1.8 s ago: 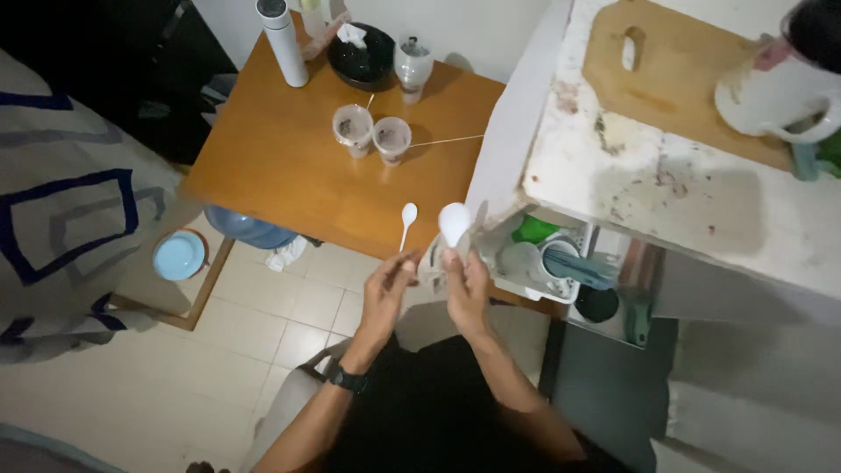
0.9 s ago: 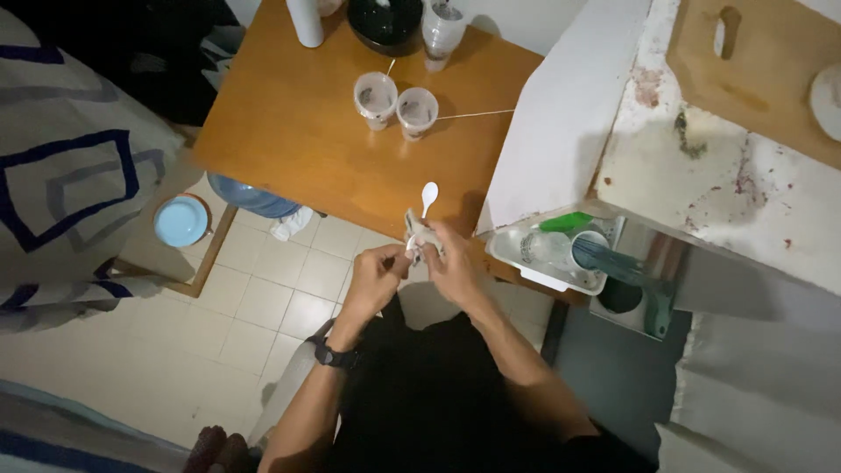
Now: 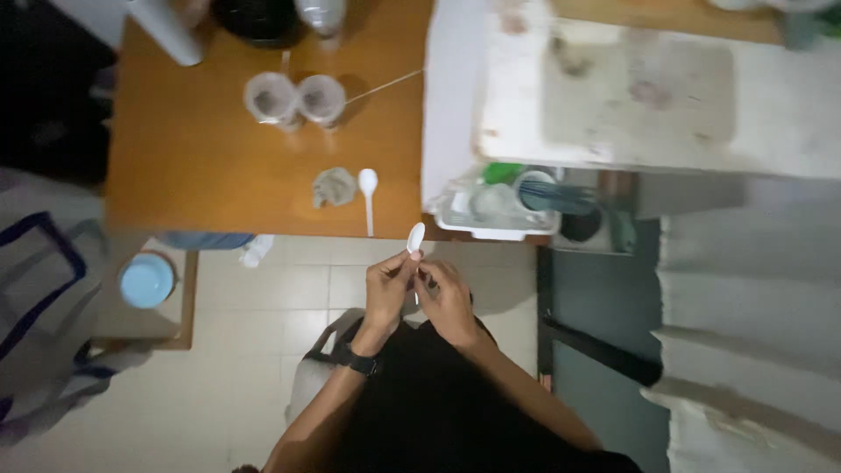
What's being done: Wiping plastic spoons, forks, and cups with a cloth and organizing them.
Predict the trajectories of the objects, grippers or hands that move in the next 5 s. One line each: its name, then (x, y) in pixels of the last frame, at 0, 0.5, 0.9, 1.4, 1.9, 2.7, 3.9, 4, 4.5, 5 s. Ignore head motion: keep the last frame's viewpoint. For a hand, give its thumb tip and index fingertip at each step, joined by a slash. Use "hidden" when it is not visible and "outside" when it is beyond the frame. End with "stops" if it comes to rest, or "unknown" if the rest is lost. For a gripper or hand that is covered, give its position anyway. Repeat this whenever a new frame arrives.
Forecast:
white plastic spoon: (415, 244) (616, 247) (649, 225) hidden hidden hidden hidden hidden hidden hidden
white plastic spoon: (368, 194) (368, 194) (368, 194) (368, 194) (368, 194) (368, 194) (368, 194) (368, 194) (377, 191) (336, 206)
clear rectangular utensil tray: (598, 213) (598, 213) (601, 214) (604, 235) (623, 241) (625, 231) (569, 234) stops
left hand: (417, 254)/(418, 249) (551, 274)/(543, 265) (563, 246)/(554, 234) (560, 266)/(550, 258) (567, 280)/(559, 269) (554, 264)/(555, 254) (345, 257)/(350, 251) (344, 253)/(348, 247) (345, 241)/(348, 233) (336, 219)/(341, 219)
right hand: (418, 276)/(417, 266) (607, 275)/(609, 269) (646, 247)/(642, 244) (632, 193)/(629, 194) (588, 187)/(586, 192) (623, 229)/(617, 235) (370, 217)/(374, 222) (368, 214)/(374, 218) (377, 205)/(376, 216) (338, 231)/(343, 232)

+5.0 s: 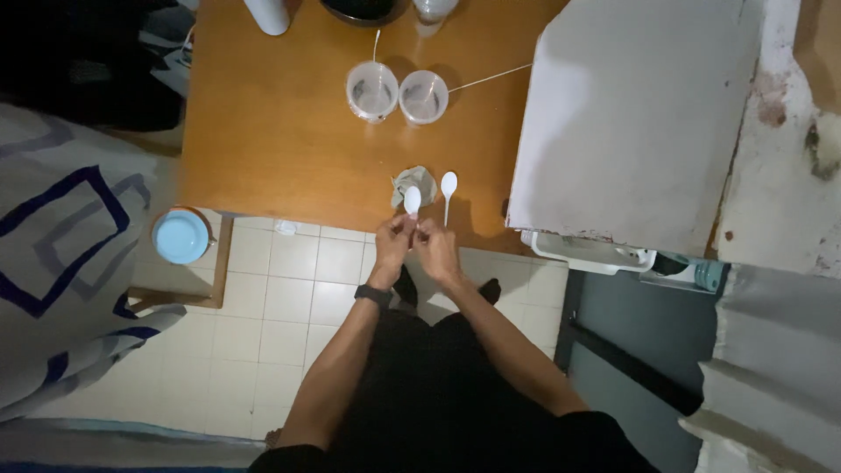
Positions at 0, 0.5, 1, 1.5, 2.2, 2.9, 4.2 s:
white plastic spoon: (413, 205) (371, 223) (440, 261) (526, 277) (672, 305) (662, 310) (644, 309)
small grey cloth: (415, 183) (404, 193) (448, 237) (608, 316) (695, 318) (679, 321) (632, 330)
left hand: (411, 219)/(413, 218) (374, 230)/(379, 233) (432, 253)/(439, 259) (586, 313)/(588, 320) (647, 314)/(650, 312) (646, 309)/(651, 302) (663, 317)/(663, 305)
right hand: (417, 233)/(419, 234) (414, 197)/(416, 182) (447, 261)/(457, 262) (616, 310)/(605, 295) (695, 304)/(713, 278) (679, 317)/(687, 305) (632, 338)/(617, 306)

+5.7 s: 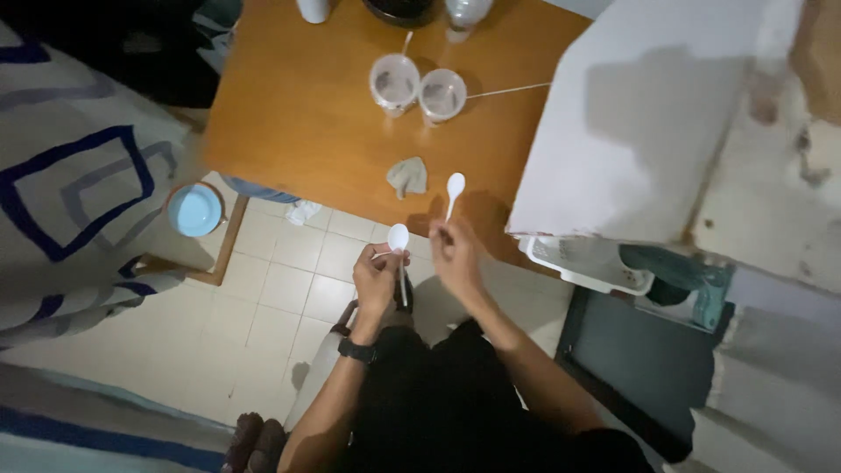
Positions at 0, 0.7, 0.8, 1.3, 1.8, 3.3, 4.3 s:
white plastic spoon: (399, 252) (615, 324) (640, 330) (731, 335) (745, 289) hidden hidden
clear rectangular utensil tray: (683, 290) (683, 290) (683, 290) (710, 270) (712, 288) (706, 301) (702, 293)
left hand: (398, 252)/(395, 249) (617, 332)/(608, 330) (641, 341)/(631, 339) (638, 296)/(614, 282) (636, 312)/(631, 295) (623, 322)/(618, 307) (415, 267)/(419, 260)
right hand: (433, 232)/(433, 226) (603, 352)/(612, 347) (625, 360)/(635, 357) (717, 363)/(722, 357) (734, 310)/(730, 309) (692, 348)/(690, 344) (441, 232)/(442, 241)

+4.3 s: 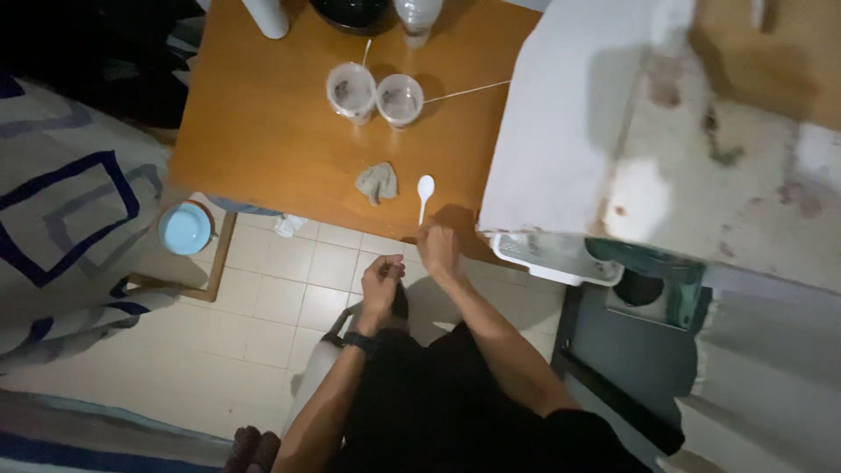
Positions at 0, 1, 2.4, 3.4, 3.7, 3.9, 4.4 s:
white plastic spoon: (424, 196) (352, 208) (571, 303) (588, 307) (588, 310) (603, 287) (583, 275)
small grey cloth: (377, 183) (377, 183) (601, 306) (602, 314) (614, 313) (573, 303) (552, 315)
left hand: (398, 267)/(403, 260) (355, 212)/(362, 221) (570, 326)/(567, 341) (590, 327)/(591, 337) (593, 329)/(586, 345) (578, 323)/(578, 335) (554, 304)/(569, 298)
right hand: (423, 232)/(425, 240) (378, 210)/(380, 202) (604, 314)/(618, 293) (627, 312)/(632, 289) (642, 304)/(643, 300) (610, 306)/(605, 294) (576, 314)/(569, 290)

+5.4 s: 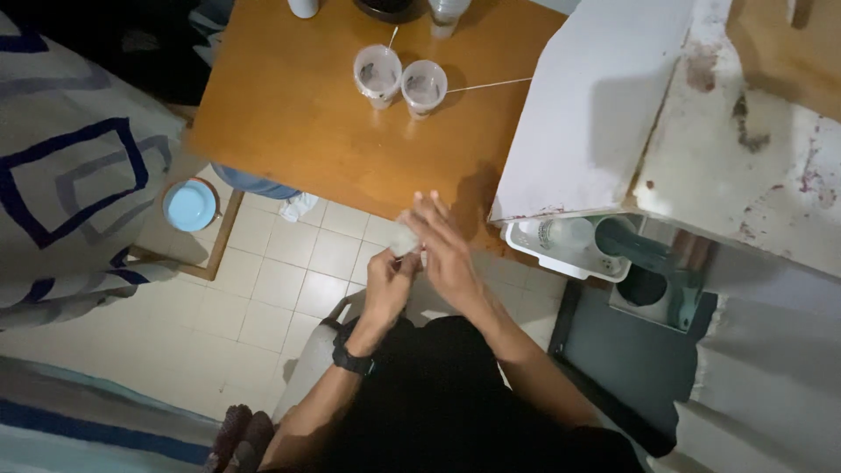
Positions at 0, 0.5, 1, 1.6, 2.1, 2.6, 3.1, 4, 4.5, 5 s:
white plastic spoon: (453, 240) (399, 231) (409, 234) (647, 313) (717, 290) (725, 252) hidden hidden hidden hidden
small grey cloth: (405, 238) (405, 211) (424, 177) stops
clear rectangular utensil tray: (661, 281) (661, 281) (661, 281) (661, 281) (683, 274) (679, 296) (678, 301) (686, 274) (682, 264) (685, 275)
left hand: (399, 234)/(408, 240) (388, 241)/(395, 247) (407, 242)/(410, 242) (595, 310)/(588, 303) (608, 292)/(604, 278) (608, 332)/(600, 314) (605, 337)/(597, 324) (612, 298)/(613, 280) (615, 285)/(615, 269) (613, 300)/(611, 284)
right hand: (420, 245)/(411, 247) (416, 212)/(414, 206) (430, 239)/(429, 232) (631, 329)/(638, 322) (708, 312)/(709, 305) (727, 263)/(722, 257) (677, 247)/(679, 252) (640, 350)/(635, 343) (639, 351)/(632, 343) (695, 290)/(691, 287)

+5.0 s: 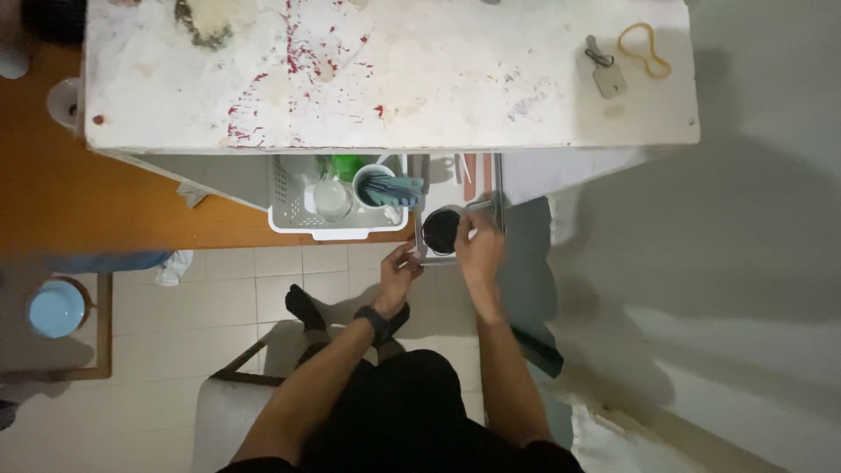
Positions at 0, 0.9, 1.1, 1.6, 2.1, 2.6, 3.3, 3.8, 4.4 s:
clear rectangular utensil tray: (459, 210) (454, 237) (454, 238) (453, 240) (455, 240) (454, 239) (456, 238) (461, 220) (467, 200)
left hand: (416, 256)/(415, 241) (397, 300)/(406, 293) (410, 305)/(411, 296) (411, 308)/(408, 295) (409, 308)/(410, 296) (410, 309)/(408, 295) (412, 306)/(412, 296) (418, 269)/(417, 257) (422, 233)/(421, 218)
right hand: (465, 221)/(465, 220) (445, 194)/(458, 197) (459, 194)/(460, 198) (457, 196)/(459, 201) (452, 195)/(455, 202) (445, 202)/(456, 207) (447, 201)/(460, 206) (452, 257)/(458, 258) (453, 284)/(455, 285)

